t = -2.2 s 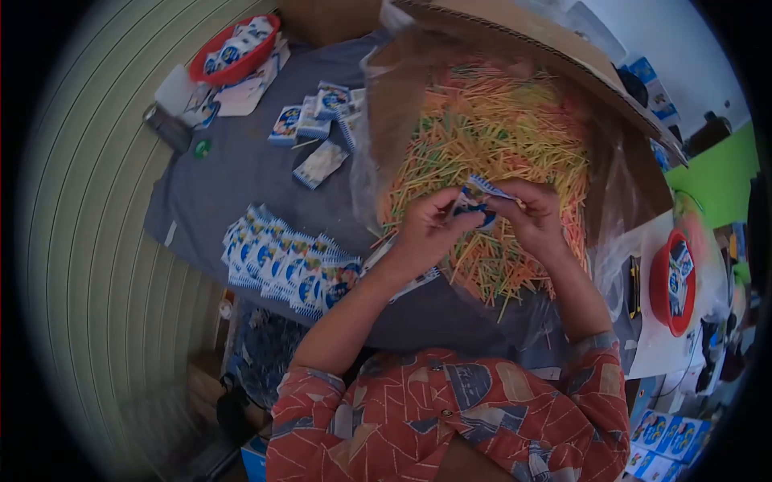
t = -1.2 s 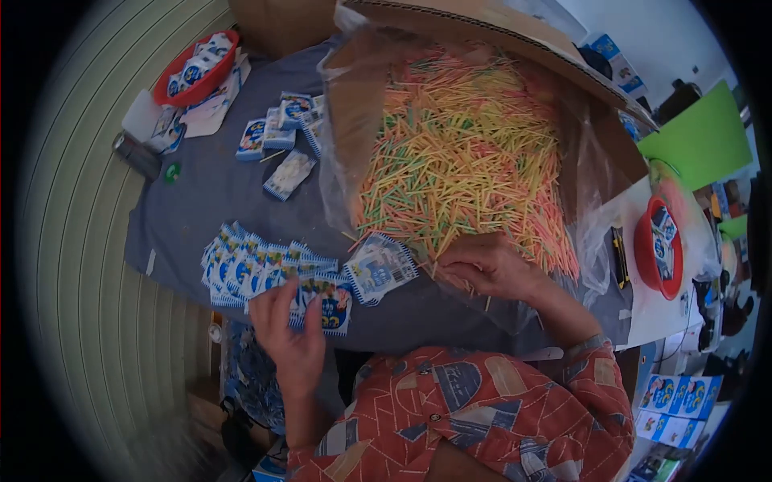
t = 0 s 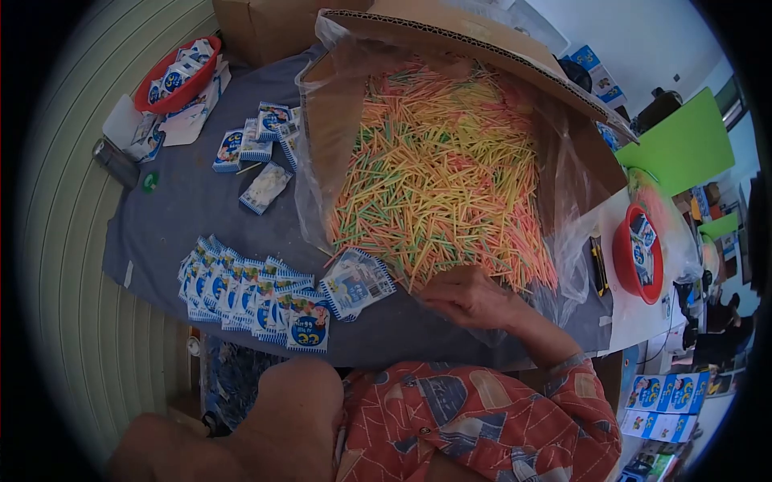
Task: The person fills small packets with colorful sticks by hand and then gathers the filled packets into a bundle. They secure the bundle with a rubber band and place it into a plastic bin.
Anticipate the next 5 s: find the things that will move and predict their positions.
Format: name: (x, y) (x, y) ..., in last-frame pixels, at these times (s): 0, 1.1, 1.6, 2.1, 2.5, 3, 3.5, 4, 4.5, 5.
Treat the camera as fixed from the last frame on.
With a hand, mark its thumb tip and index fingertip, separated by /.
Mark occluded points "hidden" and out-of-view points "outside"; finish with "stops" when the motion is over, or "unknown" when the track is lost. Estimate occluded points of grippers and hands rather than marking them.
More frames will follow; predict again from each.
blue and white candy packet: (356, 283) (356, 283) (356, 283) (356, 283) (361, 272) (361, 272) (395, 262) (435, 226) (428, 224) (443, 222)
handful of colorful sticks: hidden hidden hidden (493, 155) (497, 139) (526, 137) (531, 160) (519, 194) (505, 208) (486, 199)
left hand: (300, 461)/(307, 438) (374, 308)/(370, 290) (370, 298)/(369, 287) (362, 295)/(367, 284) (363, 292)/(366, 285) (362, 297)/(361, 290) (395, 276)/(391, 271) (432, 236)/(429, 231) (425, 238)/(420, 231) (441, 231)/(439, 221)
right hand: (432, 304)/(422, 295) (509, 195)/(496, 176) (510, 175)/(503, 161) (515, 150)/(507, 137) (488, 147)/(485, 129) (496, 129)/(485, 126) (517, 139)/(486, 143) (510, 179)/(451, 186) (488, 201)/(436, 194) (457, 196)/(425, 197)

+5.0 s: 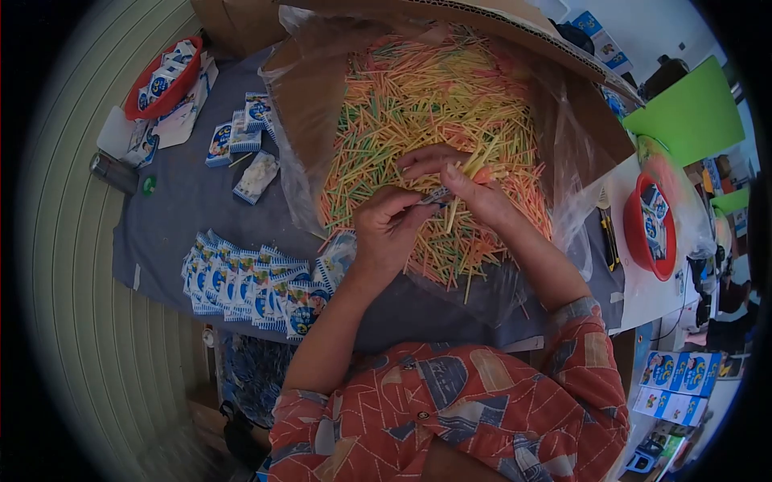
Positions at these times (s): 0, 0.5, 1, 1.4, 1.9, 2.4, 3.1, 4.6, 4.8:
blue and white candy packet: (434, 198) (450, 169) (383, 182) (381, 204) (367, 229) (362, 241) (337, 305) (290, 306) (276, 300)
left hand: (429, 209)/(426, 198) (466, 183)/(464, 166) (395, 196)/(392, 179) (389, 221)/(386, 201) (386, 251)/(377, 228) (379, 261)/(369, 239) (338, 324)/(319, 288) (210, 252)/(192, 243) (227, 277)/(205, 252)
right hand: (438, 171)/(407, 174) (444, 135)/(422, 120) (462, 218)/(453, 207) (485, 219)/(478, 200) (496, 215)/(497, 209) (692, 197)/(694, 198) (557, 219)/(555, 215) (290, 329)/(297, 310) (276, 314)/(280, 295)

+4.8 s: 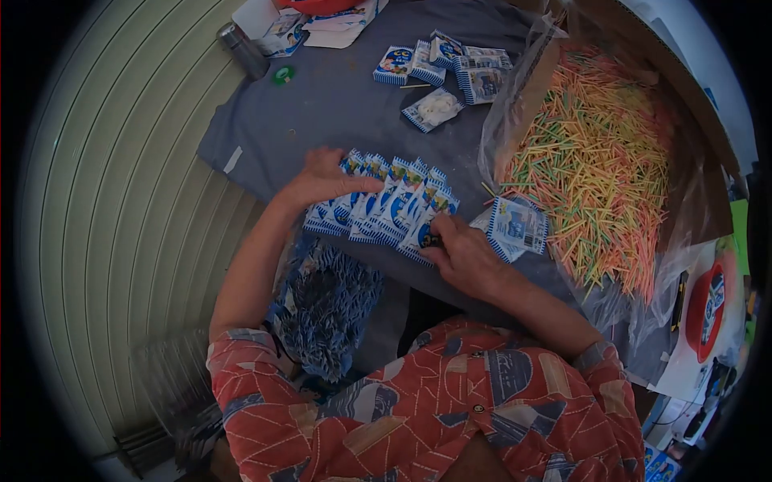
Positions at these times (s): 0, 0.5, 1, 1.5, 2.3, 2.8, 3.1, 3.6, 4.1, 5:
blue and white candy packet: (426, 235) (415, 221) hidden hidden hidden hidden hidden hidden hidden hidden
bundle of blue and white packets: (381, 202) (380, 205) (381, 217) (400, 196) (421, 158) (417, 146) (394, 163) (369, 139) (369, 143) (355, 145)
blue and white candy packet: hidden hidden hidden (410, 274) (406, 232) (400, 219) stops
left hand: (375, 191)/(341, 159) (381, 216)/(338, 176) (372, 249)/(346, 215) (391, 244)/(340, 206) (408, 197)/(388, 149) (396, 184)/(378, 138) (383, 201)/(349, 121) (384, 175)/(334, 90) (375, 193)/(320, 111) (358, 184)/(320, 118)
right hand: (426, 249)/(438, 232) (413, 226)/(431, 226) (411, 241)/(431, 223) (436, 217)/(462, 109) (428, 190)/(431, 123) (422, 179)/(436, 91) (417, 197)/(421, 106) (383, 184)/(372, 100) (387, 188)/(396, 95) (366, 175)/(353, 88)

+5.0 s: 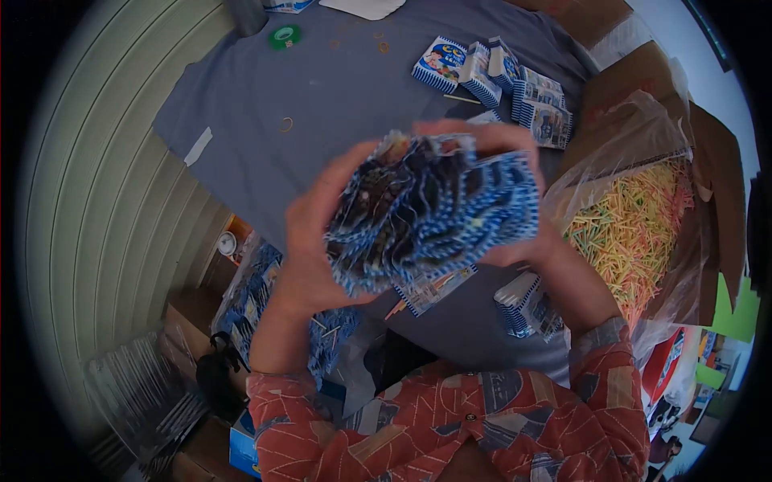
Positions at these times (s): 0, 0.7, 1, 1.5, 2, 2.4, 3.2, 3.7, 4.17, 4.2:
bundle of blue and white packets: (428, 211) (438, 234) (424, 212) (437, 200) (452, 169) (227, 230) (295, 263) (292, 251) stops
left hand: (416, 266)/(371, 142) (410, 267)/(401, 154) (393, 252)/(399, 165) (415, 258)/(367, 150) (395, 236)/(387, 195) (210, 323)/(177, 281) (283, 288)/(262, 260) (276, 277)/(262, 265) (280, 284)/(262, 271) (280, 284)/(261, 270)
right hand: (438, 264)/(448, 115) (440, 263)/(455, 156) (435, 243)/(430, 160) (453, 221)/(423, 145) (432, 221)/(396, 170) (225, 270)/(168, 269) (288, 264)/(268, 263) (270, 278)/(254, 253) (276, 270)/(262, 250) (274, 270)/(259, 251)

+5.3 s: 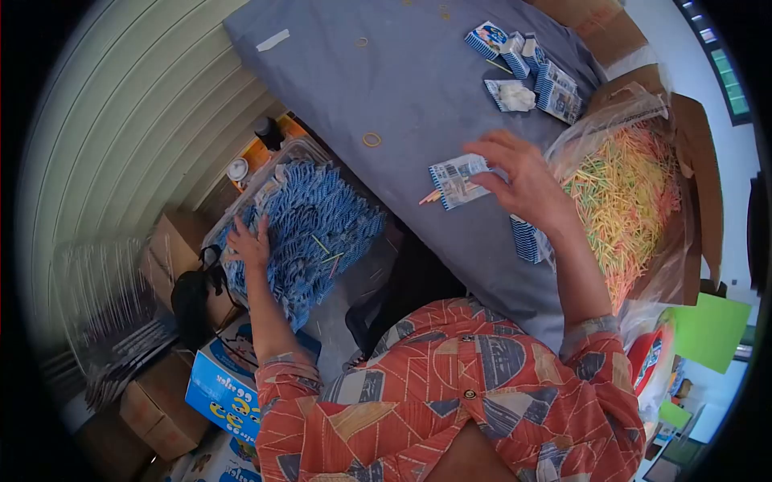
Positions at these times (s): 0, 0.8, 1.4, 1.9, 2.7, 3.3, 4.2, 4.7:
blue and white candy packet: (461, 180) (435, 187) (511, 187) (494, 211) (503, 191) stops
few yellow and green sticks: (327, 253) (327, 253) (327, 253) (329, 254) (330, 249) (331, 245) (510, 210) (522, 210)
left hand: (265, 219)/(239, 220) (436, 220)/(428, 220) (332, 271)/(320, 242) (331, 260)/(328, 259) (331, 257)/(333, 251) (332, 252)/(331, 249) (497, 214)/(503, 161) (502, 216)/(517, 172)
right hand: (477, 175)/(467, 144) (461, 209)/(443, 189) (502, 191)/(501, 178) (479, 218)/(475, 202) (498, 193)/(508, 154) (498, 196)/(509, 156) (517, 210)/(521, 177) (513, 209)/(522, 184)

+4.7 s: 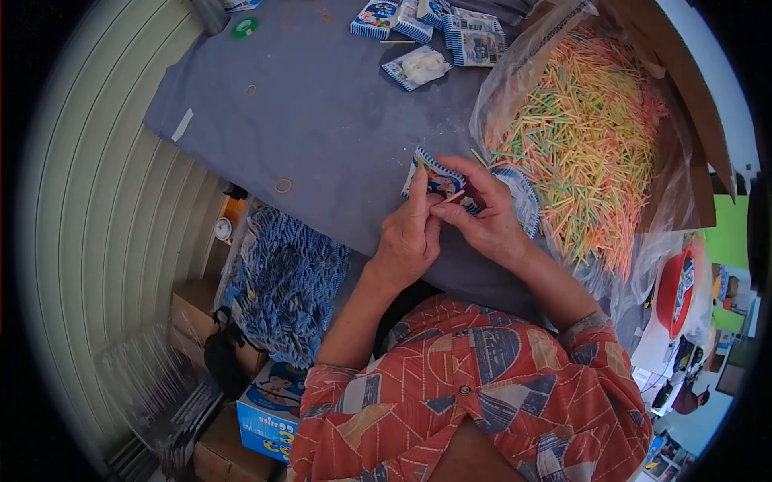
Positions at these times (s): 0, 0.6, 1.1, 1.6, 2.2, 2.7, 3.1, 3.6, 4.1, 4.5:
blue and white candy packet: (439, 183) (440, 201) (451, 202) (440, 213) (442, 204) (441, 217) (433, 226) (427, 230) (423, 222) (423, 221)
few yellow and green sticks: (451, 198) (441, 217) (510, 181) (475, 189) (438, 199) (427, 207) (419, 214) (420, 216) (413, 210) (414, 208)
single pink stick: hidden hidden hidden hidden hidden (455, 240) (449, 236) (439, 231) (428, 224) hidden
left hand: (435, 210)/(419, 165) (425, 204)/(431, 174) (422, 216)/(422, 212) (419, 221)/(422, 215) (416, 222)/(420, 210) (413, 226)/(418, 215) (407, 231)/(408, 224) (402, 237)/(405, 226) (405, 234)/(408, 222) (404, 233)/(407, 220)
right hand: (438, 202)/(437, 171) (457, 203)/(448, 200) (530, 178)/(524, 174) (485, 231)/(460, 215) (445, 229)/(426, 159) (476, 201)/(456, 183) (466, 255)/(459, 248) (469, 259)/(451, 245) (449, 228)/(447, 220) (435, 236)/(418, 222)

